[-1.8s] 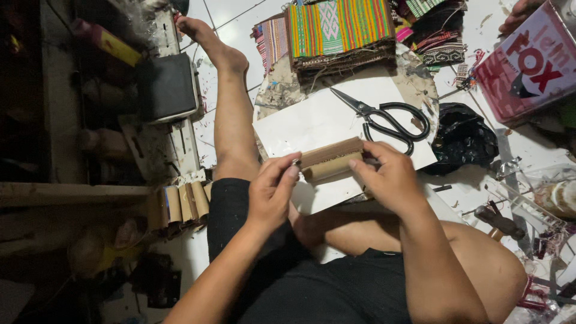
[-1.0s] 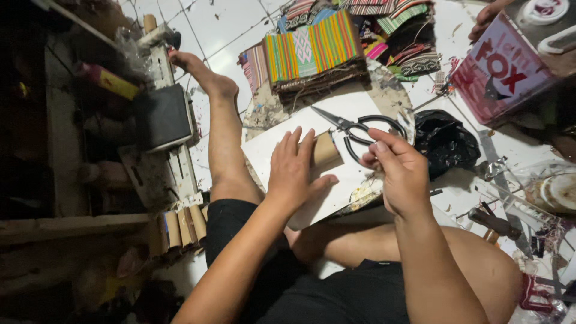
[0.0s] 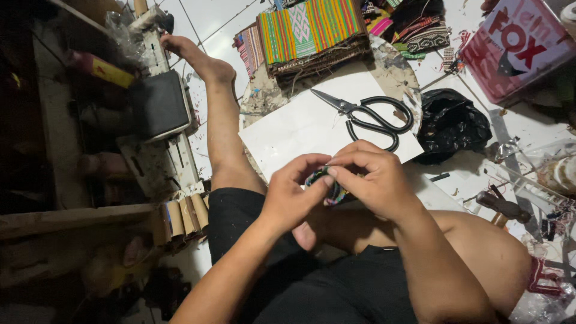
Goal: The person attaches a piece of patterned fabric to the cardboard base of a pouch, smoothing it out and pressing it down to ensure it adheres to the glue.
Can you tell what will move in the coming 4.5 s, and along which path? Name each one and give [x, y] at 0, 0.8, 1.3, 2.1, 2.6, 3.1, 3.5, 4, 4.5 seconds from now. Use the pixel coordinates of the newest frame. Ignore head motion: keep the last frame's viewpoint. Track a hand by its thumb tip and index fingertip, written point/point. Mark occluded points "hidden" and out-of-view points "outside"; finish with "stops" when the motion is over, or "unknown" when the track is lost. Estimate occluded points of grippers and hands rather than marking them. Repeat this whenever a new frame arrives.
tan zippered pouch with purple-green woven lining: [326, 184] [329, 184] [325, 191] [303, 183] [331, 178] [335, 184] [330, 185] stops
metal zipper slider with tan pull tab: hidden hidden hidden hidden [358, 157] [338, 165] [338, 167] [336, 170] hidden
left hand: [331, 180]/[329, 157] [324, 170]/[327, 164] [321, 178]/[323, 174] [301, 164]/[301, 154] [327, 165]/[328, 158] [331, 168]/[331, 161] [328, 170]/[330, 163] [328, 171]/[329, 165] [330, 172]/[330, 168]
right hand: [331, 170]/[331, 164] [335, 163]/[329, 164] [331, 167]/[327, 173] [346, 154]/[342, 144] [355, 161]/[355, 143] [345, 170]/[342, 162] [338, 177]/[334, 170] [340, 175]/[341, 170] [345, 170]/[339, 168]

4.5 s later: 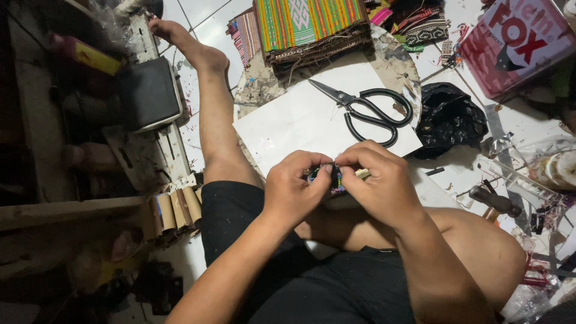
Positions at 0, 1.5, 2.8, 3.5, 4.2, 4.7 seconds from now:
tan zippered pouch with purple-green woven lining: [329, 182] [323, 175] [316, 204] stops
metal zipper slider with tan pull tab: hidden [320, 155] [321, 189] stops
left hand: [329, 166]/[329, 162] [312, 157]/[313, 151] [315, 182]/[319, 182] [313, 182]/[317, 182] [313, 185]/[317, 183] [313, 189]/[316, 179]
right hand: [344, 164]/[339, 162] [333, 169]/[335, 147] [326, 189]/[330, 194] [329, 194]/[326, 195] [324, 193]/[319, 176] [325, 192]/[321, 175]

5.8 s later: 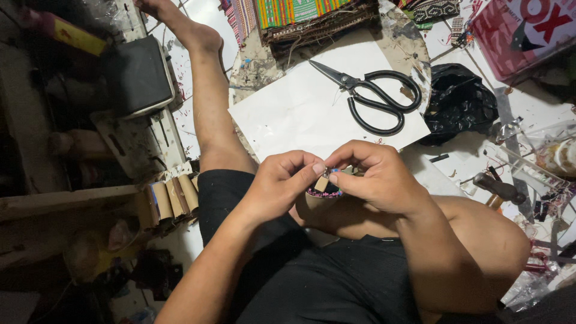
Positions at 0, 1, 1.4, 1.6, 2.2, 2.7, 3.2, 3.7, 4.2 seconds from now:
tan zippered pouch with purple-green woven lining: [320, 196] [322, 194] [326, 194] [327, 195] [331, 194] [333, 196] [332, 192] [336, 194] [329, 169]
left hand: [320, 165]/[324, 169] [320, 163]/[328, 155] [321, 180]/[324, 161] [318, 178]/[320, 166] [322, 178]/[330, 169] [324, 177]/[330, 172] [321, 174]/[325, 154] [328, 182]/[331, 175] [327, 194]/[313, 168]
right hand: [329, 181]/[325, 166] [333, 177]/[329, 163] [333, 179]/[330, 166] [334, 179]/[330, 168] [341, 179]/[336, 167] [340, 177]/[344, 171] [341, 171]/[334, 152] [336, 176]/[330, 170] [362, 169]/[341, 153]

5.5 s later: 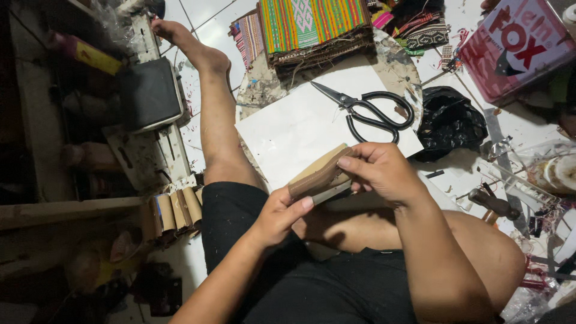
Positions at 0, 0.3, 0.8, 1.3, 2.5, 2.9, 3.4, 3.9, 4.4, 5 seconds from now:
tan zippered pouch with purple-green woven lining: [320, 175] [314, 179] [314, 173] [314, 171] [320, 166] [324, 160] [310, 182] [316, 193] [320, 184] [289, 182]
metal zipper slider with tan pull tab: hidden hidden hidden [330, 169] [326, 166] [331, 163] [324, 176] [317, 189] hidden hidden
left hand: [314, 199]/[321, 185] [313, 208]/[312, 220] [314, 177]/[318, 181] [311, 181]/[313, 173] [317, 173]/[313, 168] [296, 179]/[278, 183] [316, 177]/[307, 172] [306, 166]/[305, 166] [322, 173]/[315, 177] [295, 175]/[289, 171]
right hand: [339, 161]/[339, 163] [335, 167]/[334, 170] [338, 161]/[339, 165] [338, 157]/[337, 163] [336, 152]/[338, 160] [342, 153]/[343, 159] [322, 170]/[325, 161] [330, 161]/[332, 167] [333, 159]/[336, 161] [313, 190]/[319, 189]

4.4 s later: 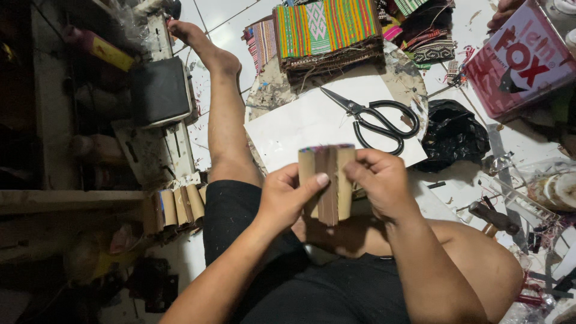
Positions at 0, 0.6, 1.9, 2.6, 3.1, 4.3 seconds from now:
tan zippered pouch with purple-green woven lining: [327, 183] [289, 183] [163, 217] [157, 224] stops
left hand: [327, 175]/[320, 178] [300, 175]/[294, 172] [194, 209]/[173, 201] [228, 192]/[209, 172] [251, 164]/[213, 137] [246, 78]/[224, 63]
right hand: [339, 162]/[341, 164] [317, 191]/[323, 191] [331, 158]/[333, 154] [327, 163]/[327, 155] [325, 166]/[326, 158] [333, 158]/[335, 153]

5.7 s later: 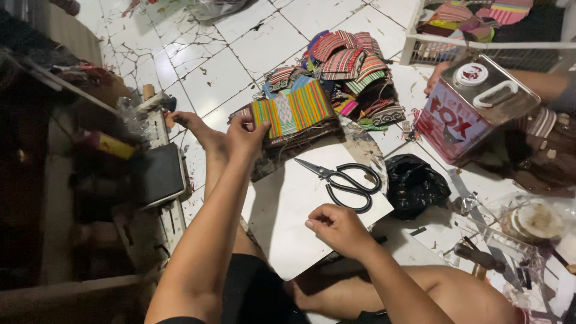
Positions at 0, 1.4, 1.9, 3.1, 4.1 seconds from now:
yellow-green striped fabric piece with tan backing: [292, 110] [290, 214] [299, 227] [304, 237] [302, 234]
left hand: [266, 123]/[252, 119] [254, 224]/[237, 205] [261, 231]/[263, 216] [303, 236]/[304, 224] [289, 224]/[293, 212]
right hand: [309, 223]/[310, 221] [316, 211]/[317, 204] [341, 215]/[323, 197] [317, 213]/[311, 207] [308, 220]/[304, 220]

